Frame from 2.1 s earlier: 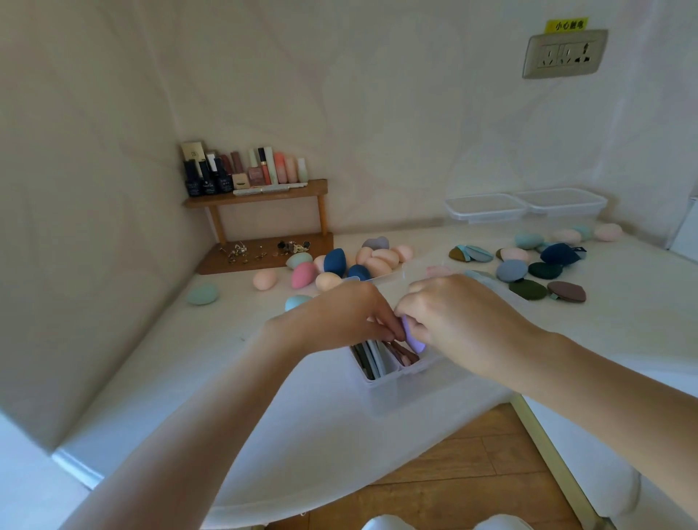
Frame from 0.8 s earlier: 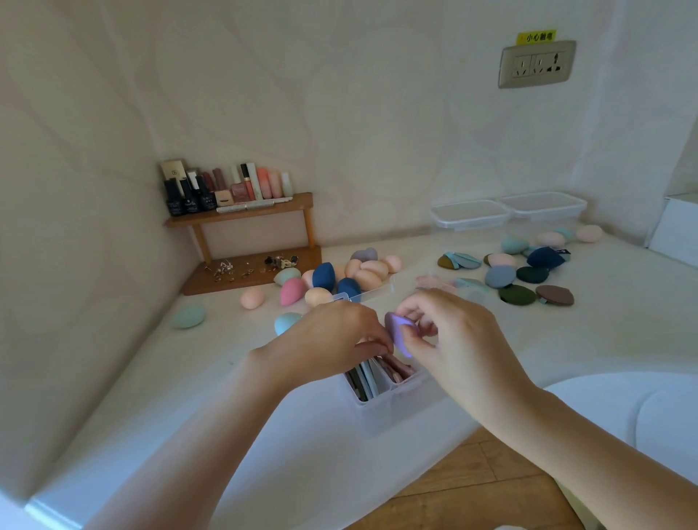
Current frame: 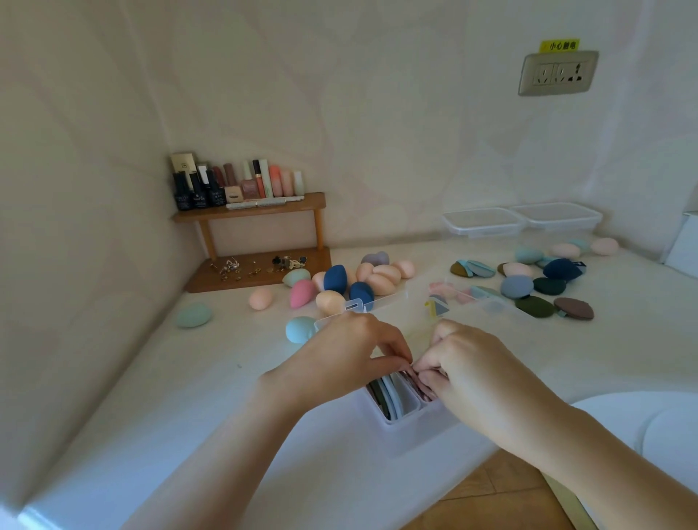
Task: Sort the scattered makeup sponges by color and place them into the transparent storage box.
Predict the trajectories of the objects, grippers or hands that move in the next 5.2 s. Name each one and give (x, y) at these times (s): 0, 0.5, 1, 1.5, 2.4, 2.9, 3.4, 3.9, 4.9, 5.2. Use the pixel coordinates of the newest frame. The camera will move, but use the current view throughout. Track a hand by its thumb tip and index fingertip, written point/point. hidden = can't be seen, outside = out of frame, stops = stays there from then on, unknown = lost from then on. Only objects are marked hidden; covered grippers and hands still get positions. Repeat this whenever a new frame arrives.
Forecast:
purple powder puff: (423, 377) (426, 374) (428, 372) (421, 362) stops
green round powder puff: (534, 306) (534, 306) (534, 306) (534, 306) (521, 270) (439, 336) (431, 357) stops
light blue round powder puff: (516, 286) (516, 286) (516, 286) (516, 286) (516, 286) (516, 286) (516, 286) (516, 286) (470, 304) (450, 325)
left hand: (407, 361)/(411, 359) (437, 401)/(433, 371) (425, 396)/(417, 382) (460, 374)/(436, 352) (467, 367)/(432, 336) (463, 365)/(437, 309) (450, 333)/(444, 338) (463, 325)/(457, 340) (427, 332)/(441, 340) (426, 334)/(432, 339)
right hand: (415, 359)/(410, 370) (433, 394)/(450, 405) (424, 389)/(424, 405) (556, 294)/(544, 303) (532, 268)/(532, 275) (438, 322)/(444, 330) (450, 319)/(443, 323) (536, 280)/(542, 293) (472, 295)/(474, 286) (450, 309)/(450, 304)

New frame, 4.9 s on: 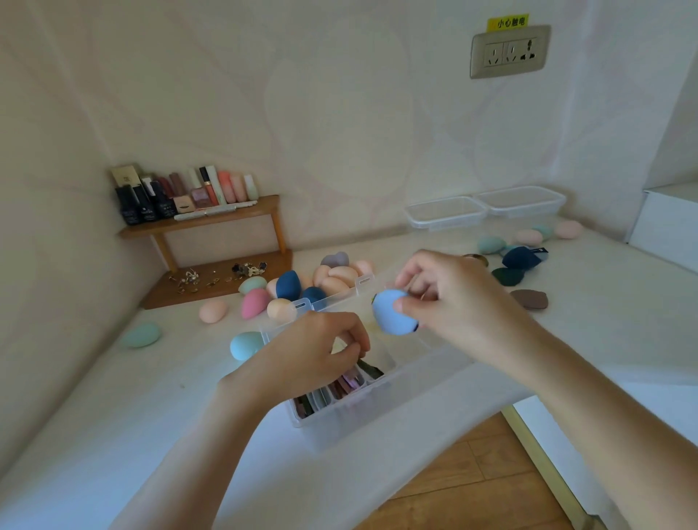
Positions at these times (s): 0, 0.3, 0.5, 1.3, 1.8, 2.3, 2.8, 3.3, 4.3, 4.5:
light blue round powder puff: (394, 311) (377, 334) (381, 331) (362, 339) (359, 353) (357, 366) hidden hidden (370, 365) (370, 365)
mauve brown powder puff: (529, 298) (529, 298) (529, 298) (529, 298) (529, 298) (529, 298) (529, 298) (508, 300) (367, 339) (363, 348)
left hand: (359, 341)/(372, 349) (358, 343)/(365, 348) (393, 367)/(372, 385) (351, 338)/(356, 338) (341, 361)/(348, 334) (342, 359)/(350, 334) (378, 360)/(383, 359) (383, 363)/(389, 374) (344, 345)/(357, 341) (345, 351)/(357, 342)
right hand: (398, 301)/(398, 292) (378, 316)/(378, 311) (383, 314)/(383, 308) (362, 333)/(367, 328) (367, 357)/(370, 370) (365, 353)/(359, 343) (475, 269)/(483, 285) (502, 306)/(518, 309) (360, 323)/(360, 329) (361, 335)/(355, 337)

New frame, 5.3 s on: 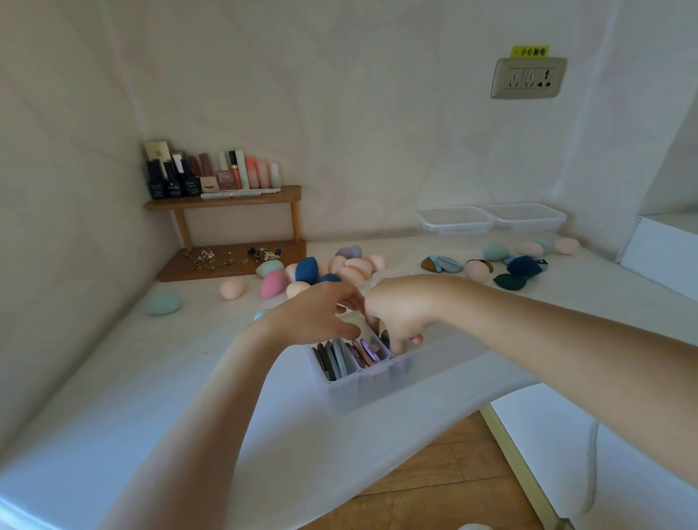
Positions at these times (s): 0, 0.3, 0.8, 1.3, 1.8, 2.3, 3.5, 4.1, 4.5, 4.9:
mauve brown powder puff: (382, 332) (382, 325) (400, 336) stops
gray-blue puff with teal strap: (452, 290) (452, 290) (452, 290) (452, 290) (452, 290) (458, 276) (391, 329) (395, 335) stops
left hand: (362, 331)/(369, 306) (363, 332)/(372, 312) (369, 334)/(375, 316) (385, 316)/(390, 315) (409, 323)/(413, 345) (413, 320)/(404, 347) (378, 319)/(392, 300) (378, 320)/(391, 303) (379, 320)/(393, 306) (387, 313)/(406, 295)
right hand: (396, 349)/(383, 335) (399, 335)/(381, 329) (392, 325)/(388, 315) (387, 332)/(403, 330) (479, 258)/(474, 262) (460, 274)/(471, 283) (399, 319)/(391, 323) (385, 320)/(391, 328) (403, 323)/(416, 331) (460, 248)/(459, 261)

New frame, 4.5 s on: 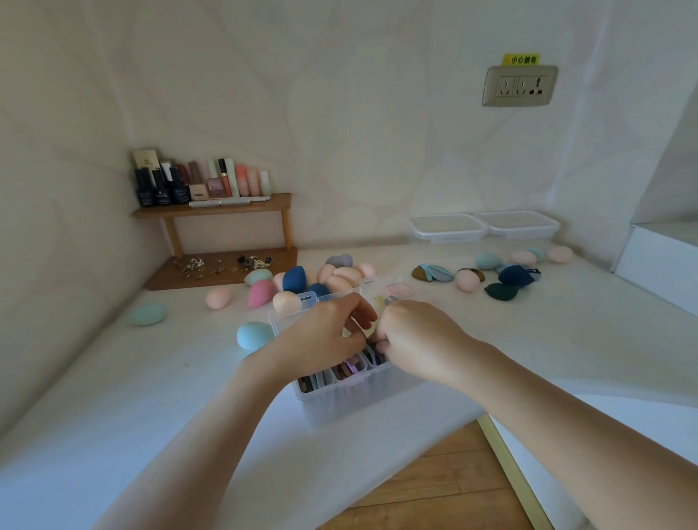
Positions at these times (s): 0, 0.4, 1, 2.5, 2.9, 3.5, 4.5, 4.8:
light blue teardrop puff: (440, 273) (440, 273) hidden (409, 249) (396, 328) (392, 340) (388, 357) (388, 357)
left hand: (361, 333)/(375, 319) (369, 325)/(389, 308) (373, 335)/(387, 332) (370, 333)/(380, 325) (356, 319)/(376, 320) (368, 326)/(387, 315) (386, 339)/(398, 352) (385, 339)/(398, 350)
right hand: (386, 335)/(398, 345) (446, 258)/(445, 272) (423, 281)/(422, 273) (420, 236)/(418, 239) (401, 319)/(401, 324) (399, 327)/(395, 325) (420, 287)/(421, 277) (426, 282)/(430, 286)

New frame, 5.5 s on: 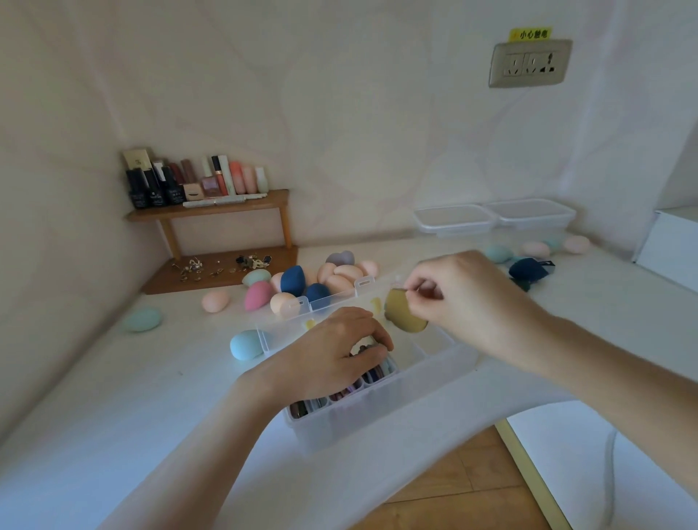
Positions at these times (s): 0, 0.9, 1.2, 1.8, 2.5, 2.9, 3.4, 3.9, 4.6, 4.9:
transparent storage box: (382, 372) (382, 372) (382, 372) (346, 378) stops
olive yellow teardrop puff: (405, 310) (390, 350) (389, 348) (352, 365) stops
pink patterned powder puff: hidden hidden hidden (431, 304) (410, 274) (368, 326) (366, 328) (361, 334) (366, 355) (366, 355)
left hand: (386, 342)/(395, 345) (377, 345)/(398, 315) (379, 349)/(404, 317) (361, 328)/(373, 321) (341, 316)/(354, 335) (347, 324)/(351, 333) (341, 321)/(354, 331) (339, 322)/(354, 313) (338, 332)/(347, 322) (343, 334)/(362, 333)
right hand: (410, 293)/(407, 303) (400, 349)/(403, 347) (399, 348)/(410, 359) (420, 306)/(420, 300) (423, 263)/(416, 277) (379, 314)/(370, 309) (367, 324)/(359, 318) (363, 327)/(354, 314) (349, 342)/(356, 339) (357, 338)/(360, 345)

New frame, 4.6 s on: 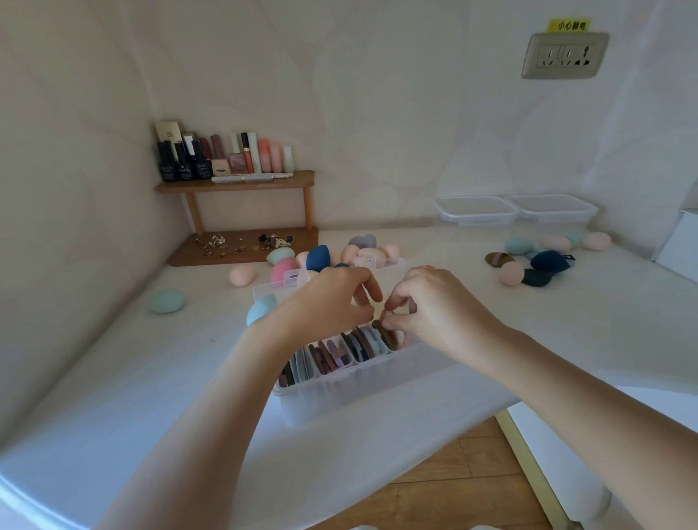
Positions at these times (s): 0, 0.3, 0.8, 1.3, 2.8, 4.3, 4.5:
pink and white patterned puff: hidden hidden (424, 273) (454, 246) (391, 334) (405, 334) (400, 328)
left hand: (372, 307)/(381, 299) (378, 309)/(396, 309) (392, 325)/(399, 332) (390, 324)/(400, 338) (367, 310)/(380, 302) (349, 315)/(364, 305) (357, 300)/(371, 300)
right hand: (383, 317)/(388, 316) (391, 314)/(393, 320) (429, 287)/(413, 274) (473, 238)/(468, 254) (390, 313)/(397, 325) (393, 327)/(388, 328) (434, 249)/(437, 255)

